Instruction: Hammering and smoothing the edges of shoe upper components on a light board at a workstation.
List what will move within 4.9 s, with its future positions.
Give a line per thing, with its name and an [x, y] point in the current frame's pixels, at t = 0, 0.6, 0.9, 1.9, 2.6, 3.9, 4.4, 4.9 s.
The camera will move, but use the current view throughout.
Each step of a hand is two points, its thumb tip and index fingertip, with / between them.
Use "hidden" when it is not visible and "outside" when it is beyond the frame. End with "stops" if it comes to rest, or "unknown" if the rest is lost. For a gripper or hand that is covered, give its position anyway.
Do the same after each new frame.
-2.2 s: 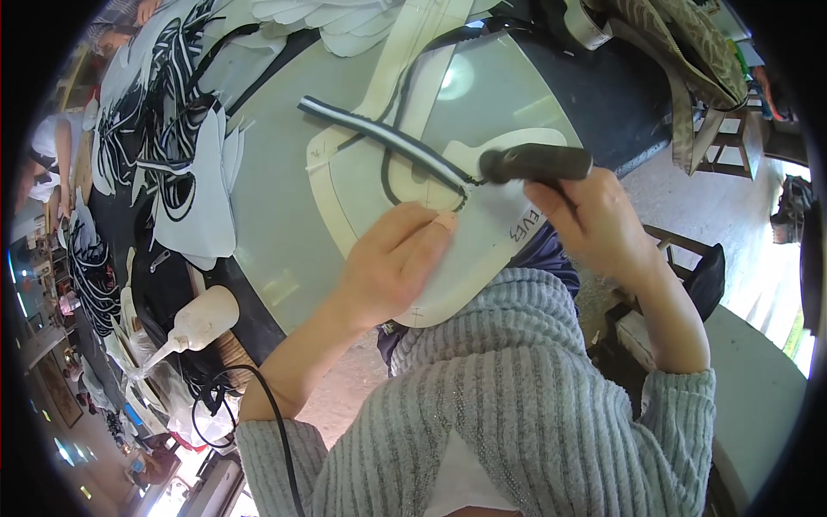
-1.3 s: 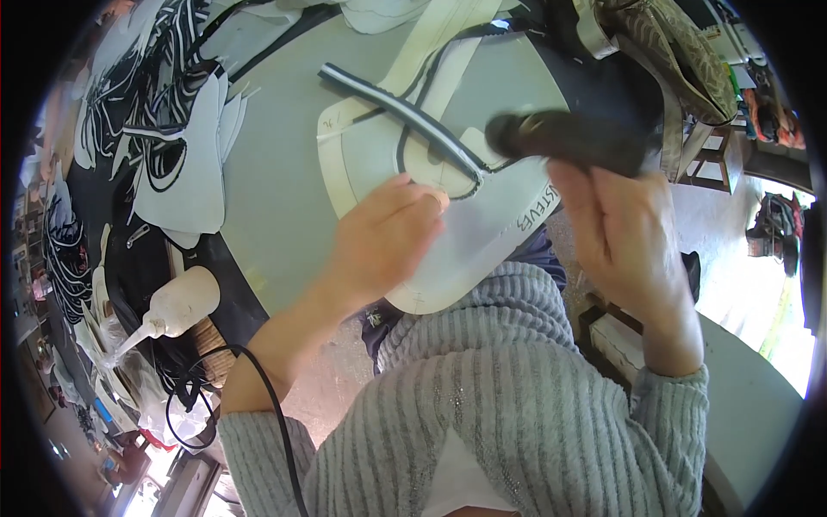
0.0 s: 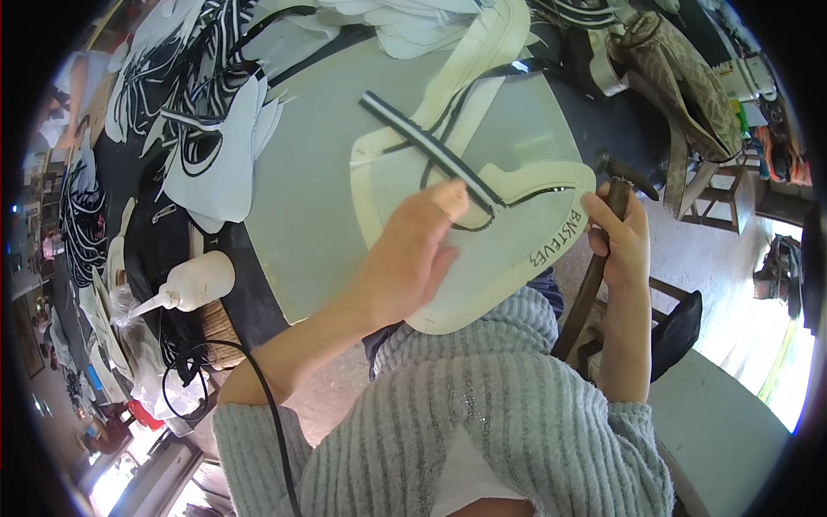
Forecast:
wooden-handled hammer: [607, 233] hidden hidden [531, 126] [499, 171] [487, 188] [503, 138] [500, 216]
cream template holding a white shoe upper with striped trim: [485, 248] [660, 240] [686, 201] [476, 189] [467, 197] [463, 206] [465, 211] [457, 220]
left hand: [450, 252]/[464, 196] [183, 315]/[177, 301] [267, 262]/[238, 240] [464, 203]/[442, 158] [448, 201]/[432, 173] [451, 210]/[441, 178] [437, 223]/[441, 192] [420, 229]/[414, 196]
right hand: [588, 195]/[601, 192] [772, 152]/[764, 133] unknown

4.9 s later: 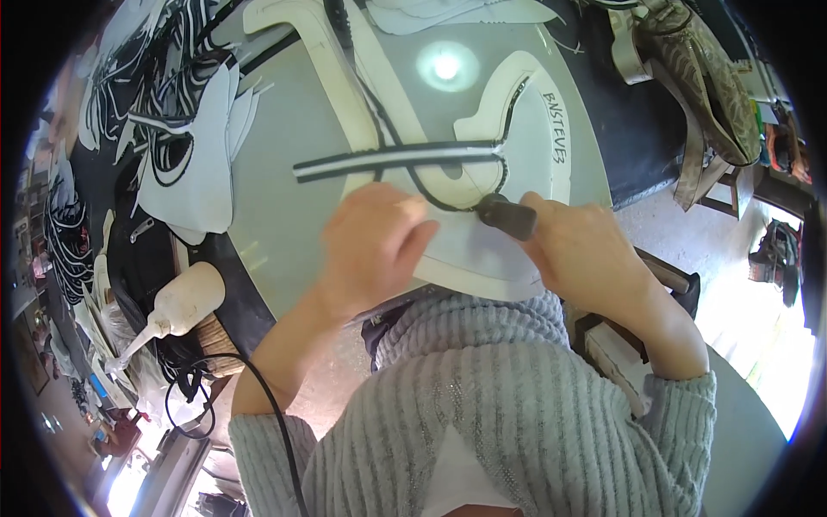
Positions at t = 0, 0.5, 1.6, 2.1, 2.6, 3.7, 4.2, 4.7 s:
wooden-handled hammer: [512, 218] [608, 126] [561, 222] [557, 218] [553, 234] [516, 231] [620, 257] [708, 177]
cream template holding a white shoe upper with striped trim: [465, 226] [492, 232] [518, 216] [514, 221] [512, 219] [496, 234] [503, 226] [605, 170]
white shoe upper piece with black edging and striped strap: [196, 178] [196, 178] [196, 178] [196, 178] [196, 178] [196, 178] [168, 203] hidden
left hand: [422, 233]/[417, 203] [440, 272]/[442, 197] [492, 254]/[506, 205] [491, 245]/[494, 184] [492, 254]/[487, 199] [489, 260]/[468, 178] [325, 173]/[222, 143] [184, 267]/[192, 196]
right hand: [517, 238]/[537, 229] [562, 130]/[588, 112] [559, 240]/[584, 237] [550, 234]/[576, 232] [558, 257]/[580, 252] [533, 250]/[557, 250] [594, 246]/[610, 239] [697, 150]/[698, 133]

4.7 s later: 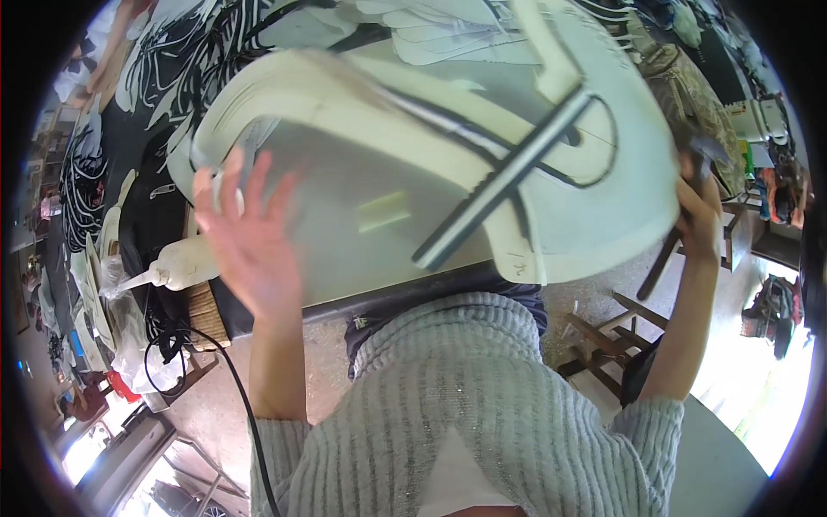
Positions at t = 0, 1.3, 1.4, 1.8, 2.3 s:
wooden-handled hammer: [687, 207] [507, 186] [505, 186] [486, 210] [486, 219]
cream template holding a white shoe upper with striped trim: [588, 200] [471, 213] [472, 213] [470, 228] [446, 230]
left hand: [199, 216]/[218, 163] [449, 239]/[440, 198] [451, 245]/[447, 211] [445, 246]/[443, 225] [388, 223]/[392, 178]
right hand: [677, 181]/[680, 166] [499, 208]/[519, 205] [498, 207]/[521, 204] [487, 232]/[519, 231] [488, 236]/[504, 224]

